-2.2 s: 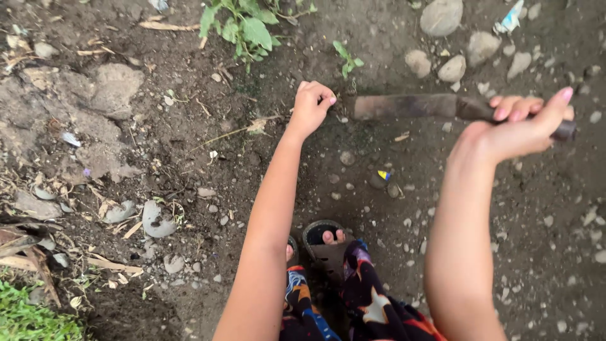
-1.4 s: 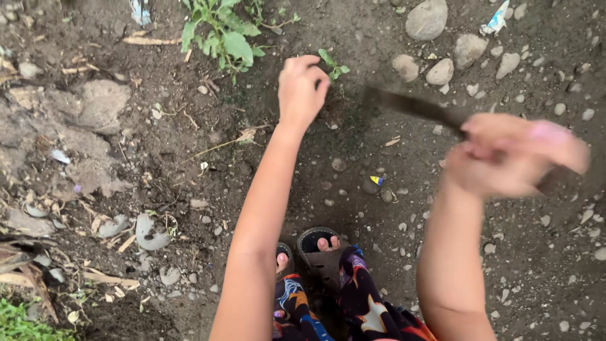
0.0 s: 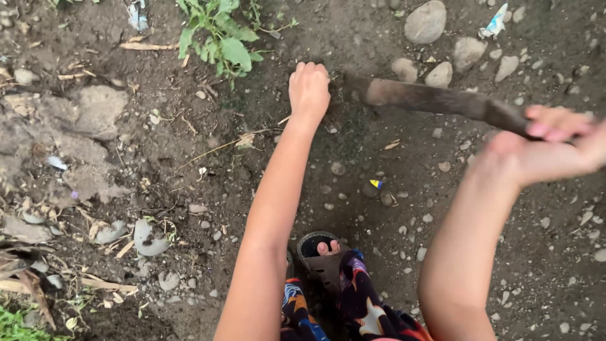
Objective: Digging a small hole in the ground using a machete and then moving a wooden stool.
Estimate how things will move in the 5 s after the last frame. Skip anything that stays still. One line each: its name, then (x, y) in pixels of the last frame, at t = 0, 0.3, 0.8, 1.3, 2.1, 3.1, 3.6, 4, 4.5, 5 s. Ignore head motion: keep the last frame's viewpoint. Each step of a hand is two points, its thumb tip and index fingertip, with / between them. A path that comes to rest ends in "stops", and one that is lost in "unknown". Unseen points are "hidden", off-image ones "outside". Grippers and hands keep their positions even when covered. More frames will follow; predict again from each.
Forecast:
machete with dark handle: (469, 104) (449, 90) (455, 107) (465, 95) hidden (460, 106) (449, 94) (452, 101) (436, 103) (375, 104)
small green weed sprig: hidden hidden (334, 76) hidden hidden hidden hidden hidden (310, 78) (301, 67)
left hand: (325, 83)/(323, 77) (329, 80)/(327, 77) (328, 80)/(326, 77) (320, 80)/(322, 74) (322, 72)/(321, 69) (319, 78)/(324, 74) (320, 81)/(324, 78) (320, 82)/(323, 80) (302, 81)/(306, 77) (294, 72)/(295, 69)
right hand: outside/(566, 149) (570, 90)/(525, 111) (567, 130)/(536, 143) (603, 100)/(562, 117) (489, 180)/(476, 195) (582, 210)/(542, 203) (586, 113)/(542, 129) (584, 179)/(543, 184) (565, 125)/(516, 138) (457, 113)/(449, 125)

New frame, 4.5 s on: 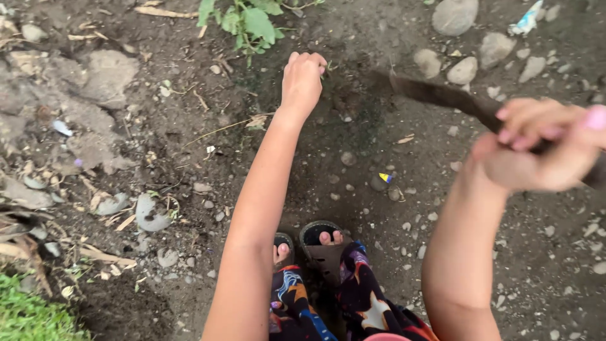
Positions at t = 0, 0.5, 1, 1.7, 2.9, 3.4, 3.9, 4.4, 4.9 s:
machete with dark handle: (462, 100) (401, 97) (428, 62) (278, 176) outside outside (364, 248) (299, 18) outside
small green weed sprig: (326, 68) (319, 56) hidden hidden hidden hidden hidden hidden hidden
left hand: (318, 71)/(322, 68) (312, 61)/(313, 58) (294, 76)/(297, 71) (117, 261)/(100, 259) outside (83, 301)/(26, 314) (196, 142)/(153, 114) (155, 96)/(129, 84) (206, 53)/(195, 45)
right hand: (599, 130)/(543, 140) (488, 112)/(476, 123) (535, 18)/(512, 46) (209, 162)/(247, 169) outside outside (395, 222)/(401, 233) outside/(297, 13) outside

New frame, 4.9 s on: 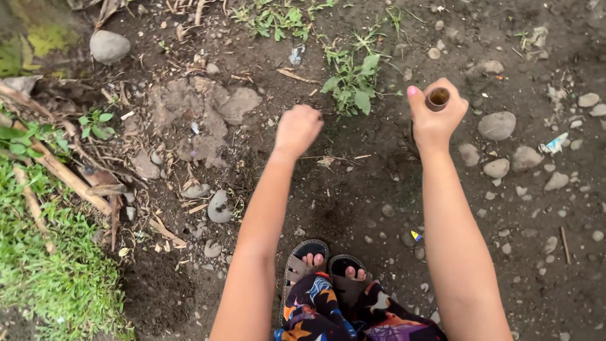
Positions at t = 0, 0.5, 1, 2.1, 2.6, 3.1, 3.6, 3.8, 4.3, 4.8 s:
machete with dark handle: (431, 106) (440, 117) (440, 116) (452, 117) (439, 107) (426, 131) (401, 169) (393, 175) (402, 173) (387, 169)
broad-leafed green weed: (352, 81) (315, 78) (302, 96) (295, 105) (296, 103) (299, 102) (298, 104) (297, 104) (296, 102) (298, 107)
left hand: (320, 121)/(315, 114) (327, 106)/(335, 95) (340, 115)/(329, 97) (330, 105)/(325, 102) stops
right hand: (412, 87)/(425, 105) (437, 85)/(449, 104) (441, 84)/(452, 102) (507, 110)/(494, 118) (538, 109)/(512, 120) (539, 147)/(478, 145) (419, 214)/(426, 177) (416, 225)/(415, 184) (426, 231)/(427, 197) (406, 214)/(411, 188)

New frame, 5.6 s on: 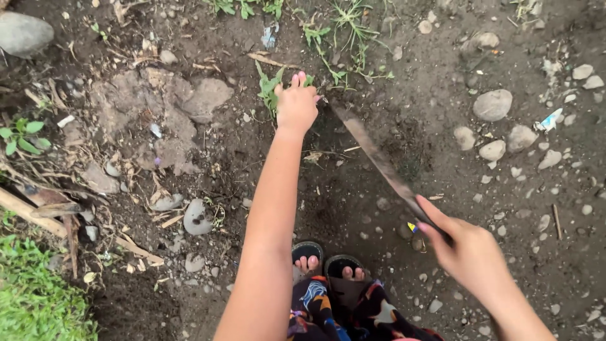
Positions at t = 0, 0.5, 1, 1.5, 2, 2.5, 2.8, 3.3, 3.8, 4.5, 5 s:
machete with dark handle: (388, 170) (365, 164) (382, 173) (379, 172) (380, 170) (394, 184) (370, 172) (413, 186) (364, 170) (369, 168) (406, 189)
right hand: (422, 229)/(420, 196) (391, 216)/(388, 188) (417, 234)/(403, 190) (409, 227)/(409, 201) (403, 217)/(403, 191) (433, 249)/(433, 218) (394, 221)/(393, 193) (455, 258)/(456, 222) (394, 229)/(391, 208) (390, 214)/(392, 193) (438, 249)/(436, 212)

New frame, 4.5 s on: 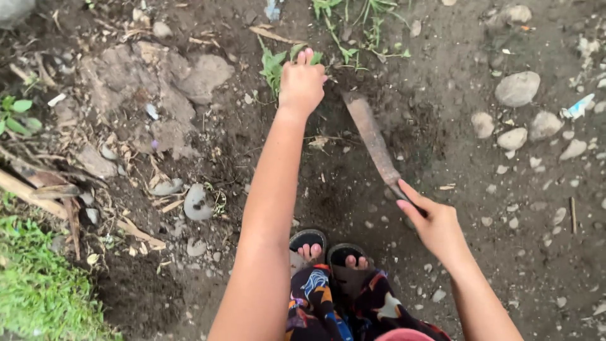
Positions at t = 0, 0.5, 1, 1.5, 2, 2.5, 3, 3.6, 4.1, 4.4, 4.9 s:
machete with dark handle: (381, 157) (421, 180) (387, 161) (394, 163) (374, 162) (417, 174) (387, 158) (380, 152) (384, 140) (400, 147) (381, 135)
right hand: (401, 205)/(404, 183) (451, 244)/(452, 206) (415, 210)/(414, 186) (427, 216)/(425, 187) (398, 207)/(400, 182) (453, 235)/(451, 204) (414, 205)/(411, 184) (405, 192)/(407, 170) (403, 186)/(408, 163) (426, 200)/(425, 179) (413, 178)/(404, 160)

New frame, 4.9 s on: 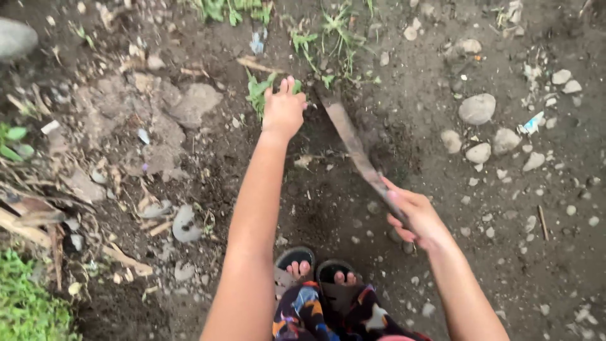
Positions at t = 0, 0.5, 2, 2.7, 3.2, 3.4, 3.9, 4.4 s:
machete with dark handle: (360, 159) (356, 172) (358, 156) (350, 163) (347, 160) (345, 159) (345, 154) (342, 152)
broad-leafed green weed: (263, 94) (264, 97) (279, 113) (277, 126) (276, 129) stops
left hand: (303, 110)/(301, 107) (305, 111)/(302, 108) (316, 121)/(313, 117) (314, 133)/(314, 128) stops
right hand: (391, 196)/(383, 181) (375, 221)/(377, 194) (395, 169)/(396, 159) (380, 173)/(379, 163) (373, 167)/(372, 157) (371, 165)/(369, 155) (371, 152)/(370, 145) (371, 152)/(368, 144)

